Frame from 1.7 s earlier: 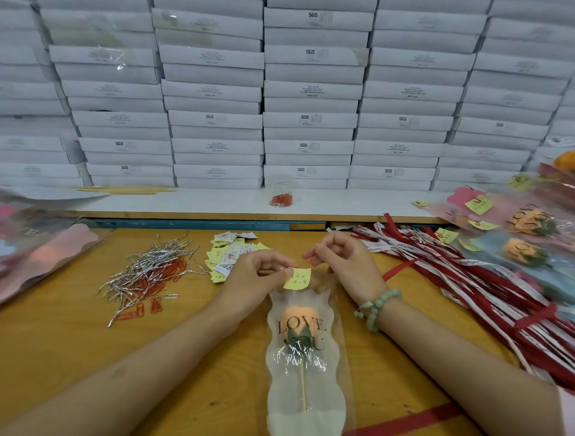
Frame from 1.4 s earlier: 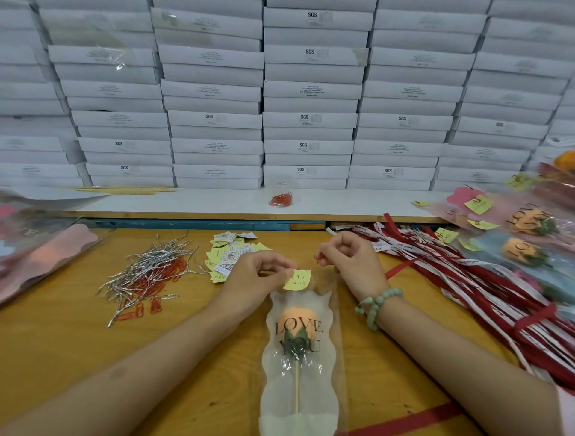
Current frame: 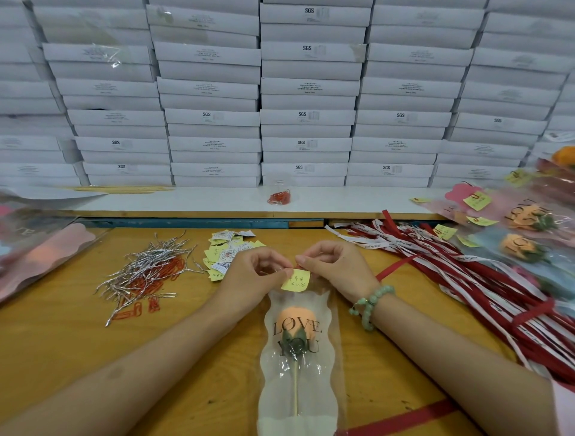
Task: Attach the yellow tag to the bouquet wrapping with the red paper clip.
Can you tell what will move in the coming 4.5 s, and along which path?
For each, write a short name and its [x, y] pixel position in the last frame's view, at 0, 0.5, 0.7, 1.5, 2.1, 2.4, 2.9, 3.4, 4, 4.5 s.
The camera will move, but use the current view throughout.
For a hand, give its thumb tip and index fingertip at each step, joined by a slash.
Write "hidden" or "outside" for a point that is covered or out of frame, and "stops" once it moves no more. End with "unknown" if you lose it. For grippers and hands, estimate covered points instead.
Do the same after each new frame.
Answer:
right hand: [295, 259]/[298, 262] [297, 257]/[300, 259] [296, 259]/[299, 261] [297, 260]/[290, 252] [295, 255]/[297, 258] [302, 251]/[296, 254] [300, 254]/[292, 259] [300, 253]/[295, 248] [295, 257]/[294, 253] [297, 260]/[286, 258]

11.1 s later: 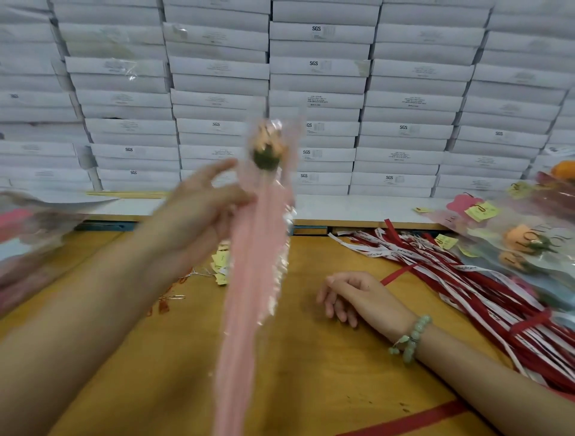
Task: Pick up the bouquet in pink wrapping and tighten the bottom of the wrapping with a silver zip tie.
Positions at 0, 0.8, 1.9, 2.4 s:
rose in pink wrapping: [250, 270] [308, 315] [320, 302] [318, 302]
left hand: [257, 201]/[243, 160] [304, 280]/[321, 289] [318, 304]/[323, 295] [314, 307]/[319, 300]
right hand: [321, 274]/[315, 302] [327, 277]/[333, 291] [330, 299]/[322, 296] [323, 305]/[311, 298]

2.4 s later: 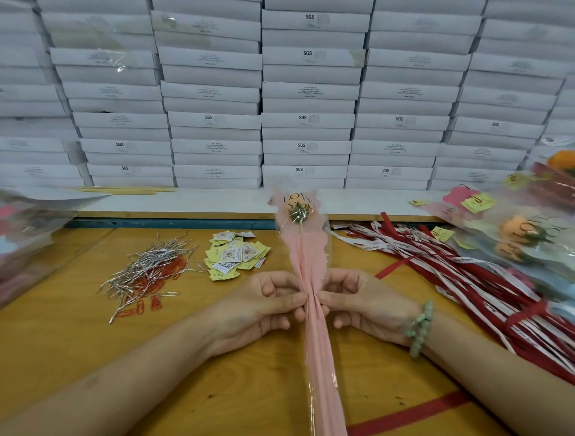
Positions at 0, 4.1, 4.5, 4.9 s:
rose in pink wrapping: [313, 297] [295, 269] [296, 290] [305, 295]
silver twist tie: hidden hidden [339, 259] [305, 287]
left hand: [309, 302]/[313, 295] [296, 265]/[310, 235] [298, 285]/[301, 265] [305, 294]/[309, 272]
right hand: [318, 300]/[306, 292] [292, 259]/[287, 262] [342, 264]/[338, 267] [310, 291]/[311, 299]

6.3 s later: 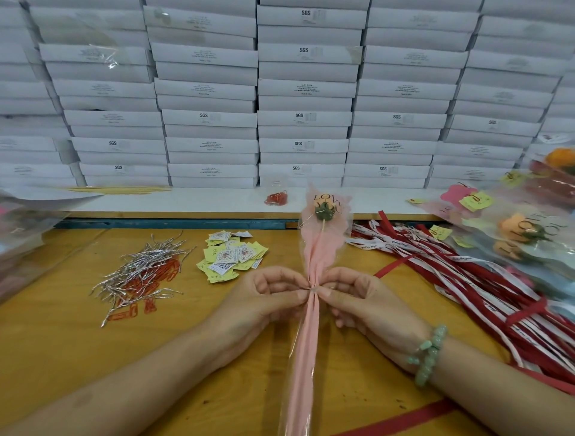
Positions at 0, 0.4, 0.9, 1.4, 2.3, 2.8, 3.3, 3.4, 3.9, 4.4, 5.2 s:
left hand: [310, 299]/[312, 287] [306, 283]/[314, 287] [307, 290]/[314, 292] [311, 296]/[318, 300] [316, 302]/[320, 303] [318, 301]/[318, 302] [331, 298]/[326, 312] [324, 298]/[324, 314] [315, 297]/[319, 313] [317, 293]/[323, 308] [323, 295]/[325, 306]
right hand: [316, 296]/[311, 288] [317, 296]/[312, 287] [321, 291]/[314, 282] [322, 292]/[317, 280] [325, 287]/[318, 280] [321, 290]/[322, 286] [320, 287]/[319, 287] [319, 285]/[323, 288] [322, 297]/[323, 292] [316, 304]/[307, 297] [323, 292]/[327, 307]

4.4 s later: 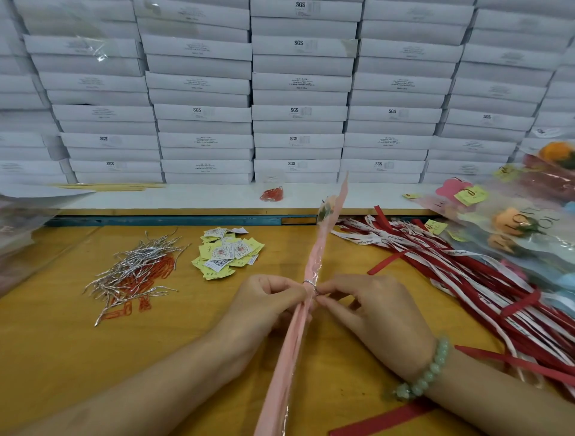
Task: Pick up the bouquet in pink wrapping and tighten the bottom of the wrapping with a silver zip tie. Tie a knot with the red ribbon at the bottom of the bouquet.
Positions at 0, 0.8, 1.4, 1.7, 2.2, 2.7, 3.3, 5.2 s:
rose in pink wrapping: [306, 295] [313, 296] [309, 296] [314, 296] [313, 300] [315, 322] [291, 344] [306, 339]
silver twist tie: [311, 284] [317, 287] [311, 285] [317, 286] [315, 295] [315, 326] [289, 358] [306, 346]
red ribbon: [385, 263] [385, 263] [385, 263] [385, 263] [385, 263] [385, 263] [377, 269] [378, 322]
left hand: [314, 289]/[320, 303] [320, 291]/[322, 302] [316, 289]/[316, 299] [320, 291]/[318, 300] [320, 297]/[309, 306] [307, 276]/[306, 285] [299, 282]/[300, 260] [298, 286]/[310, 272]
right hand: [313, 300]/[304, 293] [320, 288]/[324, 303] [318, 291]/[318, 301] [318, 291]/[333, 309] [325, 262]/[317, 282] [312, 296]/[314, 291] [381, 264]/[359, 243] [410, 341]/[395, 308]

